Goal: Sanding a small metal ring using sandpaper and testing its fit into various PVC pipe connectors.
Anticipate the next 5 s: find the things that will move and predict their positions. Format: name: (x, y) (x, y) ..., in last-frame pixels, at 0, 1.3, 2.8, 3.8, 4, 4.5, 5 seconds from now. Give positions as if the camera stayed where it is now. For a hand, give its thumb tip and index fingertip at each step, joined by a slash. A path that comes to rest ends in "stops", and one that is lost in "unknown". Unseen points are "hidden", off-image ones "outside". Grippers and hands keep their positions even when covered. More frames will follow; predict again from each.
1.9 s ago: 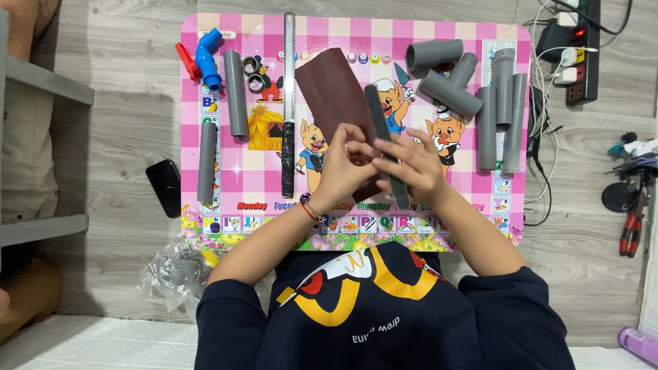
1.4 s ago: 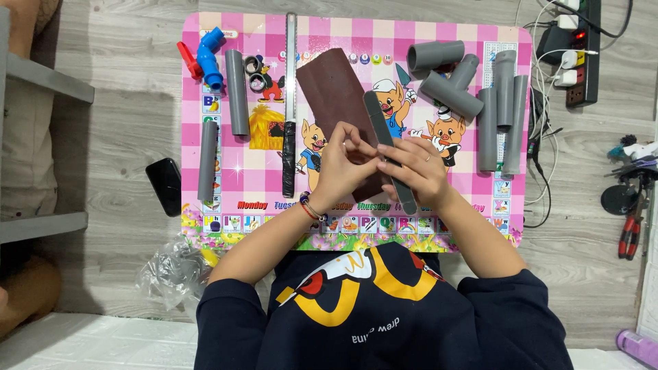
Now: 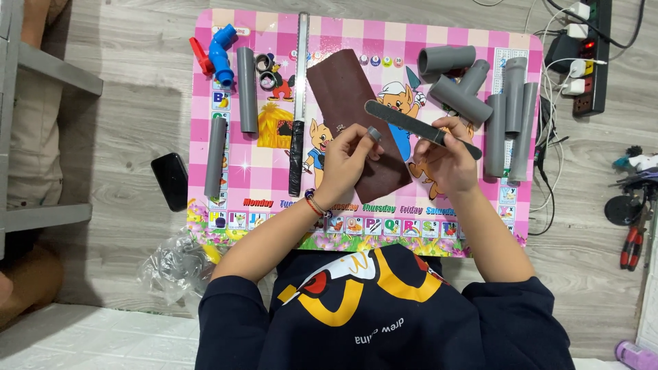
black emery file: (423, 129) (391, 153) (392, 149) (393, 149) (392, 150) stops
left hand: (373, 133)/(377, 144) (372, 142)/(372, 152) (382, 150)/(378, 159) (378, 146)/(377, 154) (370, 139)/(371, 151) (385, 152)/(379, 158) (385, 154)/(382, 161)
right hand: (451, 136)/(439, 125) (398, 166)/(390, 160) (398, 165)/(392, 155) (399, 168)/(394, 156) (399, 167)/(394, 155) (396, 173)/(393, 158) (392, 173)/(390, 157)

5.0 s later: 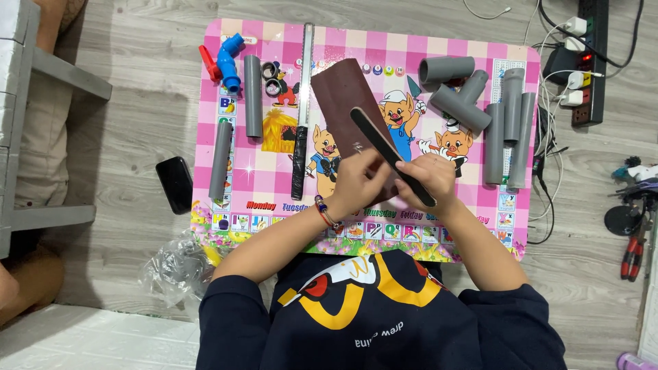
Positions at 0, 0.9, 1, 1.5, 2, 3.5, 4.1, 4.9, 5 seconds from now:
black emery file: (393, 157) (411, 172) (408, 172) (398, 176) (397, 170) (401, 163) (403, 164) (405, 170) (408, 166)
right hand: (396, 178)/(395, 162) (421, 193)/(421, 182) (414, 192)/(410, 183) (407, 190)/(403, 186) (406, 185)/(395, 179) (396, 166)/(407, 137) (398, 170)/(425, 131) stops

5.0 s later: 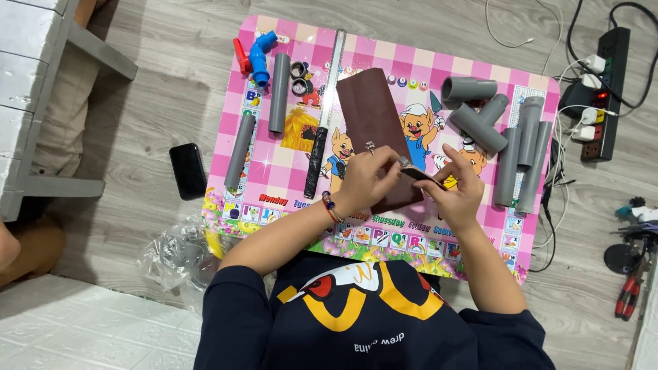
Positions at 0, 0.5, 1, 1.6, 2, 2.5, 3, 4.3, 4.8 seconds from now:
black emery file: (423, 177) (432, 179) (611, 229) (552, 260) (585, 232) (435, 167) (413, 178) (416, 160) (426, 162)
small gray ring: (403, 163) (409, 172) (183, 142) (192, 186) (283, 175) (409, 161) (402, 159) hidden (409, 156)
pink cartoon lap table: (385, 149) (385, 149) (385, 149) (370, 147) (380, 151) stops
left hand: (403, 166)/(400, 164) (402, 168)/(399, 167) (186, 145)/(187, 148) (193, 185)/(205, 173) (228, 177)/(228, 167) (404, 162)/(412, 159) (398, 159)/(402, 153) (407, 165)/(404, 150) (405, 163)/(404, 150)
right hand: (414, 183)/(444, 147) (421, 176)/(440, 154) (642, 217)/(617, 218) (573, 244)/(557, 253) (602, 223)/(595, 214) (437, 161)/(433, 141) (417, 172)/(415, 148) (420, 170)/(422, 142) (425, 166)/(427, 146)

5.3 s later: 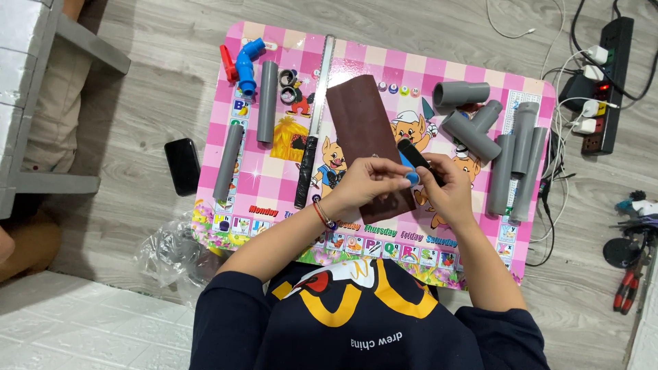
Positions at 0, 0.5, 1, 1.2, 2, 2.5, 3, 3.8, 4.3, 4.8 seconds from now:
black emery file: (419, 162) (421, 172) (426, 177) (419, 176) (421, 179) (414, 186) (417, 184) (415, 184) (413, 185) (417, 180)
small gray ring: (411, 178) (400, 167) (402, 167) hidden hidden hidden (403, 174) (402, 175) (411, 175) hidden
right hand: (422, 167)/(420, 156) (423, 174)/(420, 155) (425, 179)/(430, 153) (421, 179)/(428, 150) (420, 181)/(426, 152) (413, 190)/(415, 160) (418, 188)/(417, 159) (414, 187)/(414, 160) (409, 186)/(411, 169) (414, 182)/(412, 170)

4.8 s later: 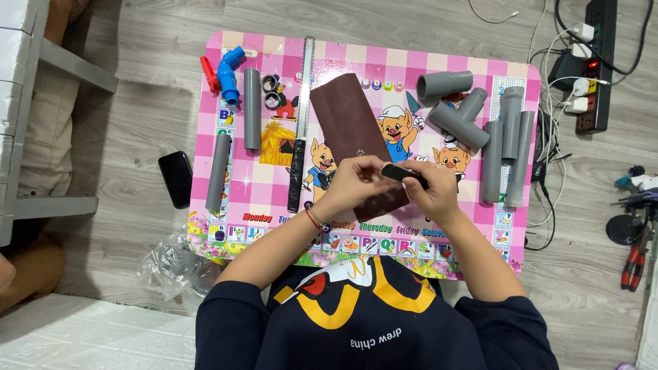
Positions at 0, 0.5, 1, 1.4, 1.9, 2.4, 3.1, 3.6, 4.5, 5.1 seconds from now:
black emery file: (404, 175) (404, 173) (400, 176) (399, 175) (397, 174) (398, 167) (405, 178) (405, 183) (407, 193) (440, 161)
left hand: (393, 183)/(390, 172) (389, 180)/(384, 173) (387, 182)/(382, 174) (384, 178)/(380, 169) (382, 174)/(379, 162) (389, 183)/(387, 169) (394, 197)/(401, 168) (394, 195)/(403, 169) (398, 192)/(399, 177) (367, 148)/(384, 151)
right hand: (401, 178)/(399, 165) (404, 176)/(401, 162) (403, 178)/(399, 165) (401, 179)/(400, 169) (395, 180)/(405, 182) (396, 177)/(414, 187) (398, 178)/(409, 183) (400, 181)/(405, 188) (402, 186)/(403, 204) (451, 154)/(420, 169)

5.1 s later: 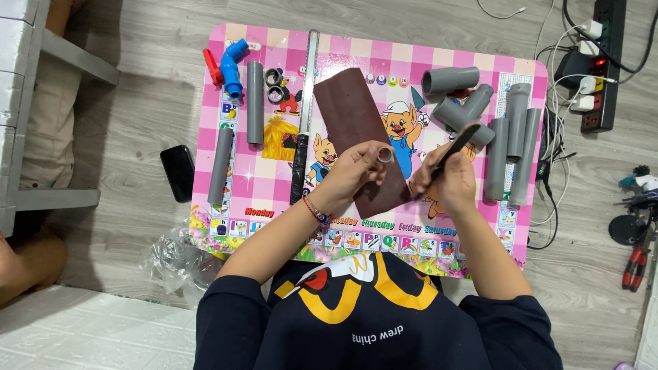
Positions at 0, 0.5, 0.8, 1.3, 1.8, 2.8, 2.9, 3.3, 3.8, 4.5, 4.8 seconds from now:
black emery file: (447, 159) (405, 172) (402, 180) (401, 186) (392, 201) (401, 201) (396, 206) (393, 208) (407, 192) (405, 190) (395, 200)
left hand: (374, 145)/(391, 149) (385, 156)/(387, 162) (391, 163)/(395, 167) (397, 174)/(399, 175) (403, 185)/(396, 183) (404, 182)/(402, 184) (405, 183)/(402, 185) (404, 184)/(401, 184) (403, 183)/(399, 183) (402, 180)/(398, 181) (406, 184)/(399, 184)
right hand: (458, 153)/(426, 167) (406, 176)/(415, 187) (398, 180)/(411, 183) (394, 190)/(417, 178) (383, 204)/(412, 189) (394, 211)/(418, 183) (389, 216)/(413, 186) (385, 217)/(412, 188) (395, 204)/(420, 180) (392, 202)/(421, 180) (385, 209)/(415, 186)

